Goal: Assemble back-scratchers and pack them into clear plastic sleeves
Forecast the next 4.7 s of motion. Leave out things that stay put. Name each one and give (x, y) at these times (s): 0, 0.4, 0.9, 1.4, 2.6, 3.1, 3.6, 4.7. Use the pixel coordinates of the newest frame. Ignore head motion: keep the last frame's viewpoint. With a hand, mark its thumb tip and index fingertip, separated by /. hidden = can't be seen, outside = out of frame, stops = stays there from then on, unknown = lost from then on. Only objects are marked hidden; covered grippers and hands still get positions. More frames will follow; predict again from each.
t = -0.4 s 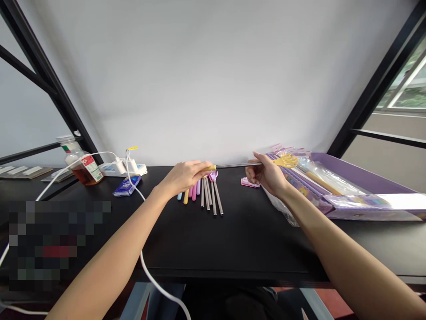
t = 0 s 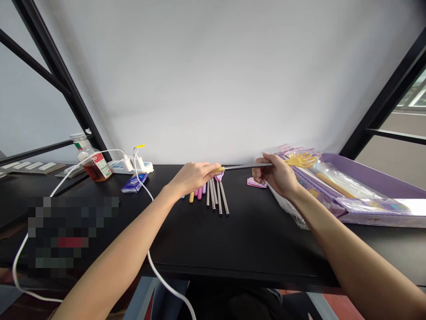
yellow handle grip: (211, 172) (211, 174) (215, 175) (206, 171) (210, 177) (198, 181) hidden (157, 165)
telescopic metal rod with yellow claw: (266, 164) (257, 171) (254, 171) (242, 168) (241, 176) (233, 175) (248, 159) (265, 158)
left hand: (218, 172)/(218, 173) (221, 174)/(220, 175) (227, 176)/(222, 177) (216, 173)/(214, 173) (226, 177)/(221, 178) (226, 178)/(221, 176) (210, 169)/(203, 176) (201, 164)/(201, 165)
right hand: (258, 152)/(261, 175) (249, 160)/(251, 184) (245, 158)/(249, 175) (257, 152)/(260, 173) (239, 179)/(243, 183) (233, 177)/(232, 177) (284, 138)/(289, 154) (348, 141)/(335, 152)

